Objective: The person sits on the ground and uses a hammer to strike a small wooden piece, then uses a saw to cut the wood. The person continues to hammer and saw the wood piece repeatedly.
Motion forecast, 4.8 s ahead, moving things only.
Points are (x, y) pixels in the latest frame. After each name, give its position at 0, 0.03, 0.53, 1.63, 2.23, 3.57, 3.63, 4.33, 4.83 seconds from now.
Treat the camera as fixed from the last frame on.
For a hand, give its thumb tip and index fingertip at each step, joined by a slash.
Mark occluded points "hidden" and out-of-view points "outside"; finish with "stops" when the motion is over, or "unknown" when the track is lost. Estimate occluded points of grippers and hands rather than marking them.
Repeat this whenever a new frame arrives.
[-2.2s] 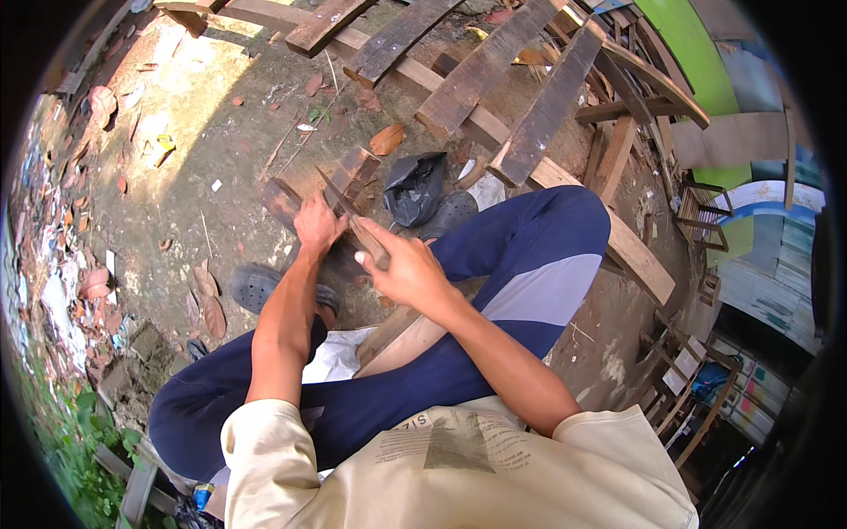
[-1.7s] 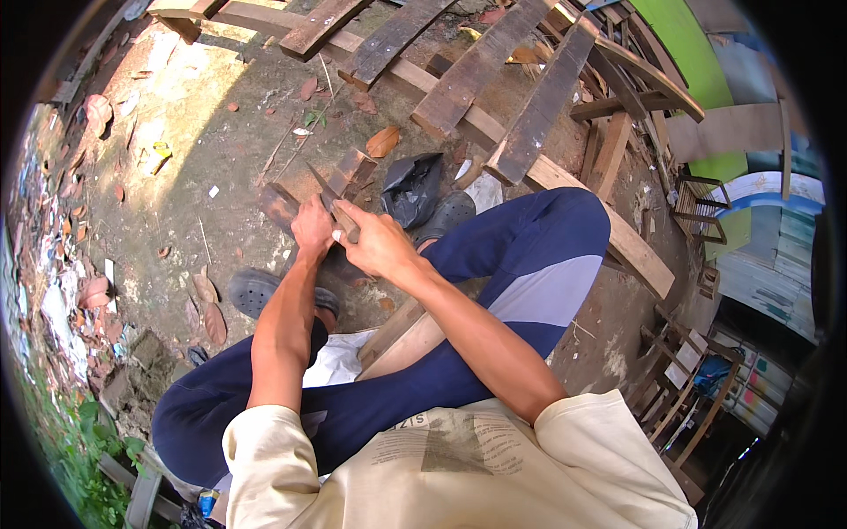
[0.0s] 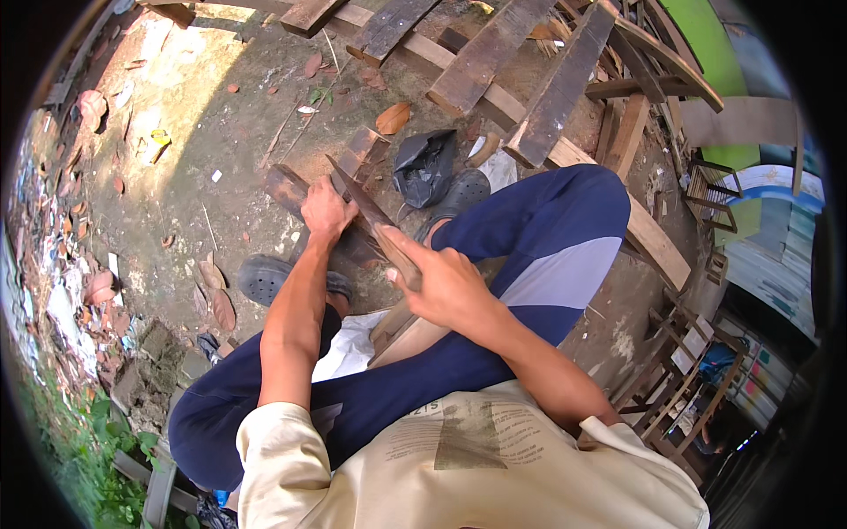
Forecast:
hand saw with wooden handle: (375, 221) (383, 230) (399, 236) (400, 238) (351, 172) (493, 245) (499, 237) (432, 229) (400, 248)
long dark wooden plank: (326, 225) (325, 224) (323, 224) (318, 216) (326, 200) (318, 206) (315, 213) (315, 213) (314, 222)
left hand: (357, 197)/(330, 183) (355, 197)/(328, 184) (358, 196)/(332, 181) (352, 194)/(324, 177) (357, 186)/(331, 174) (357, 187)/(325, 151) (372, 190)/(341, 151) (392, 250)/(398, 224) (358, 205)/(327, 177)
right hand: (398, 260)/(382, 210) (411, 281)/(392, 227) (433, 314)/(425, 260) (441, 315)/(429, 251) (381, 223)/(374, 183) (515, 311)/(524, 258) (521, 301)/(533, 251) (495, 303)/(500, 239) (454, 309)/(446, 256)

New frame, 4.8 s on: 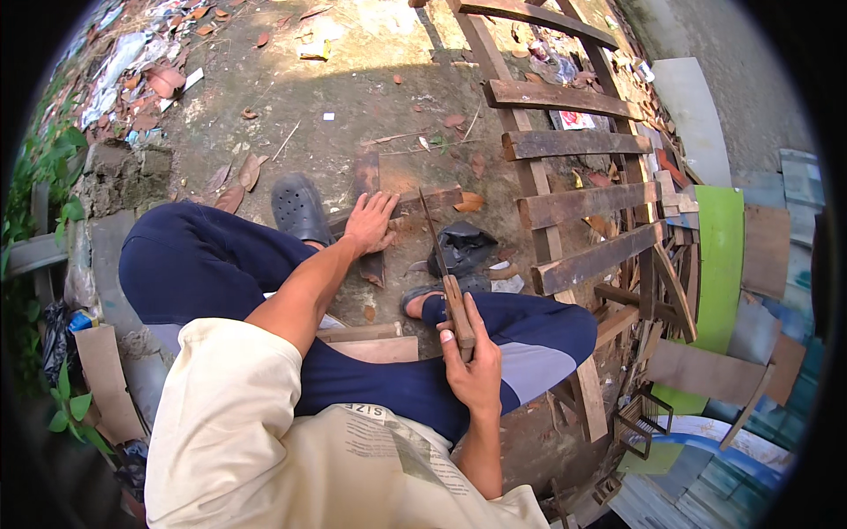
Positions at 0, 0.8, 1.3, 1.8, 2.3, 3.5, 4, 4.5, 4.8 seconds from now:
hand saw with wooden handle: (443, 267) (484, 295) (495, 285) (501, 261) stops
long dark wooden plank: (341, 221) (350, 216) (334, 212) (354, 213) (362, 235) (339, 232) (343, 225) (350, 209) (345, 207)
left hand: (394, 234)/(394, 197) (390, 248)/(389, 195) (389, 213)/(379, 183) (415, 213)/(402, 188) (413, 244)/(406, 211) (382, 228)/(363, 199) (353, 245)/(340, 215) (369, 219)/(358, 194) (358, 214)/(347, 193)
right hand: (445, 335)/(467, 295) (478, 363)/(507, 320) (498, 350)/(516, 316) (503, 325)/(521, 299) (502, 323)/(521, 298) (493, 322)/(513, 295) (486, 319)/(510, 288) stops

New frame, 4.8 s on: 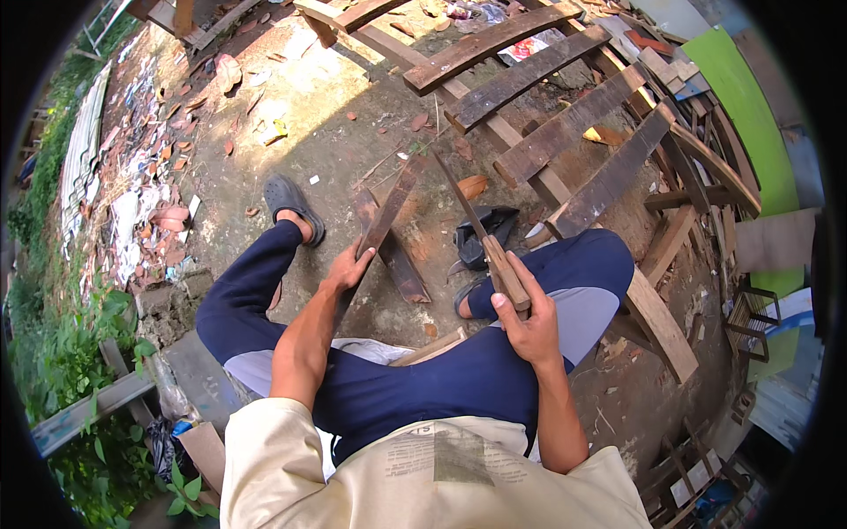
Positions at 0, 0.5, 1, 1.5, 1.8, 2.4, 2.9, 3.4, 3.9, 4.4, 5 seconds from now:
hand saw with wooden handle: (480, 233) (423, 189) (424, 216) stops
long dark wooden plank: (367, 247) (368, 250) (365, 254) (363, 250) (362, 251) (339, 247) (351, 271) (364, 263) stops
large knife with wooden handle: (527, 243) (527, 243) (527, 243) (527, 243) (518, 243) (512, 257) (505, 266) (493, 273) (448, 215) (493, 235) (654, 268)
left hand: (373, 250)/(360, 236) (369, 253)/(359, 248) (364, 258)/(357, 254) (372, 248)/(355, 246) (376, 250)/(356, 236) (364, 249)/(353, 229) (363, 278)/(357, 263) (403, 249)/(388, 219) (452, 184)/(468, 196) (490, 212)/(499, 221) (642, 243)/(649, 248)
right hand: (494, 297)/(508, 255) (424, 224)/(429, 189) (433, 271)/(429, 239) (527, 270)/(530, 273) (526, 254)/(528, 247) (532, 249)/(534, 245) (530, 274)/(540, 256) (508, 272)/(529, 268) (455, 238)/(463, 214) (515, 245)/(511, 247) (606, 328)/(613, 324)

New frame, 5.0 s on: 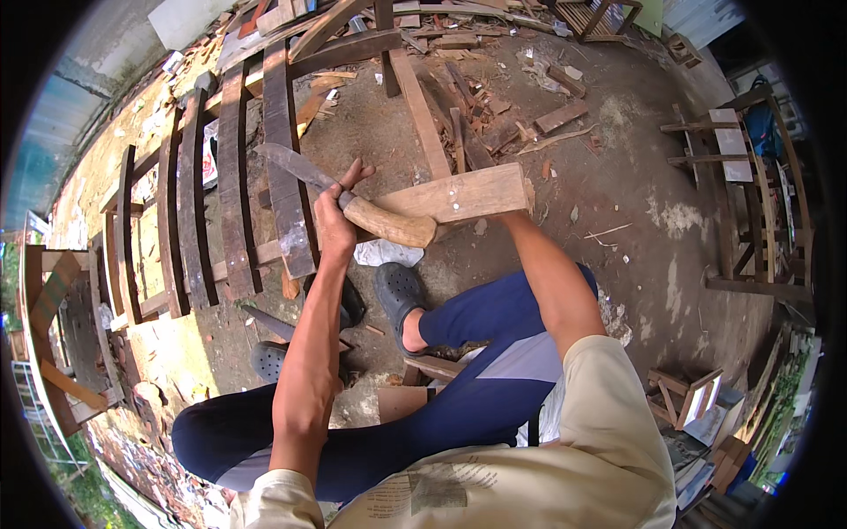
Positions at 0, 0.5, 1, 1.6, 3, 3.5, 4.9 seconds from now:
large knife with wooden handle: (344, 200) (363, 200) (341, 209) (330, 187) (208, 378) (239, 389) (245, 396)
claw hammer with wooden handle: (458, 139) (470, 147) (469, 171) (473, 275) (199, 351) (220, 376) (235, 371)
left hand: (332, 188)/(359, 165) (352, 194)/(384, 206) (327, 200)/(354, 199) (319, 178)/(340, 167) (196, 386)/(209, 371) (237, 373)/(254, 364) (325, 404)/(314, 397)
right hand: (479, 204)/(482, 191) (463, 159)/(459, 139) (476, 184)/(472, 179) (486, 276)/(481, 269) (214, 366)/(232, 341) (252, 388)/(247, 363) (271, 380)/(261, 352)

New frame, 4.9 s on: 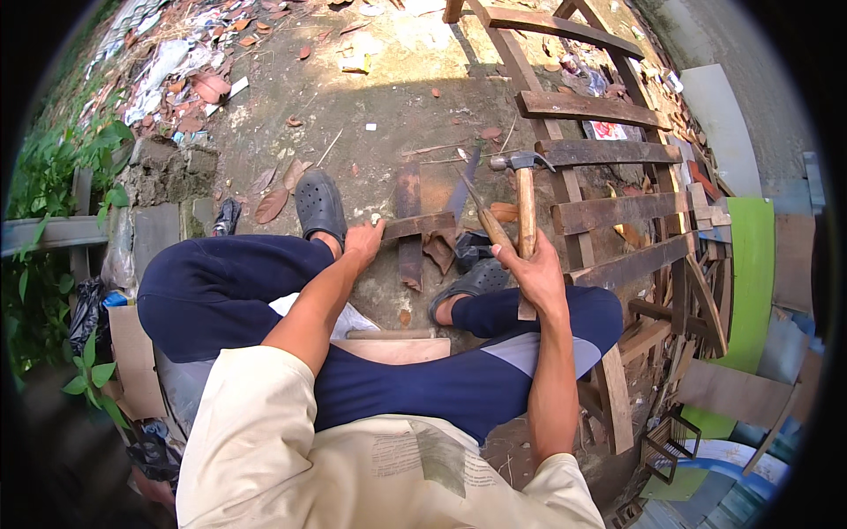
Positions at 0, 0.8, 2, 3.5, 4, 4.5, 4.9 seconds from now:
large knife with wooden handle: (482, 212) (444, 261) (422, 219) (432, 204) (433, 204) (428, 200) (430, 192)
claw hammer with wooden handle: (527, 222) (496, 248) (444, 156) (436, 167) (434, 166) (456, 169) (550, 193)
left hand: (371, 238)/(377, 225) (404, 252)/(401, 215) (428, 243)/(441, 207) (437, 219)/(446, 200) (438, 221)/(448, 199) (439, 214)/(438, 199) (441, 209)/(434, 197)
right hand: (496, 250)/(514, 234) (471, 306)/(502, 279) (434, 222)/(463, 189) (428, 213)/(430, 194) (427, 210)/(430, 193) (444, 207)/(456, 192) (526, 245)/(540, 224)

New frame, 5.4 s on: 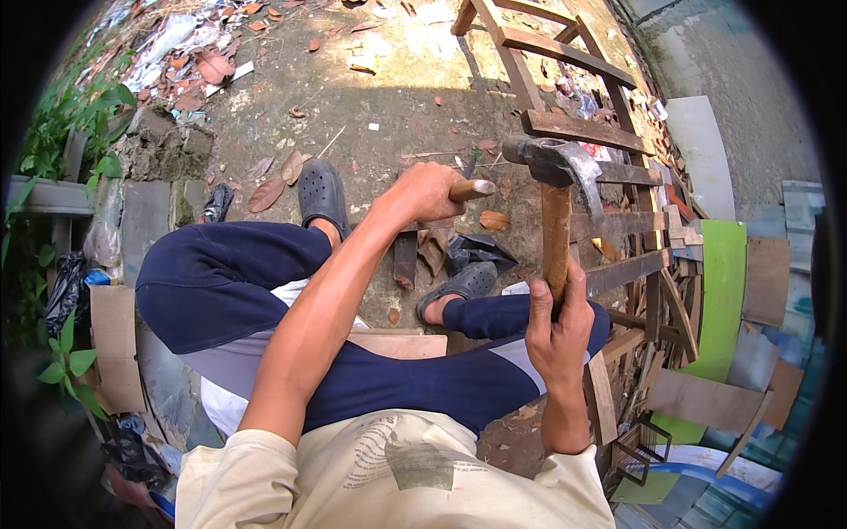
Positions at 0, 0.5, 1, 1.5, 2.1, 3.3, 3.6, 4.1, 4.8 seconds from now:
large knife with wooden handle: (453, 193) (451, 195) (448, 197) (446, 195) (449, 198) (453, 201) (459, 201) (465, 199) (463, 215)
claw hammer with wooden handle: (556, 231) (542, 232) (513, 243) (529, 235) (537, 248) (552, 247) (549, 246) (524, 245) (518, 264)
left hand: (456, 211)/(454, 197) (454, 213)/(454, 202) (452, 215)/(452, 203) (450, 216)/(446, 202) (453, 216)/(453, 205) (454, 219)/(455, 208) (461, 219)/(456, 207) (463, 216)/(459, 204) (465, 226)/(461, 214)
right hand: (535, 278)/(552, 250) (523, 280)/(540, 250) (510, 280)/(521, 262) (521, 275)/(529, 263) (512, 281)/(519, 269) (525, 284)/(527, 281) (526, 283)/(528, 289) (515, 283)/(521, 288) (511, 290)/(516, 295)

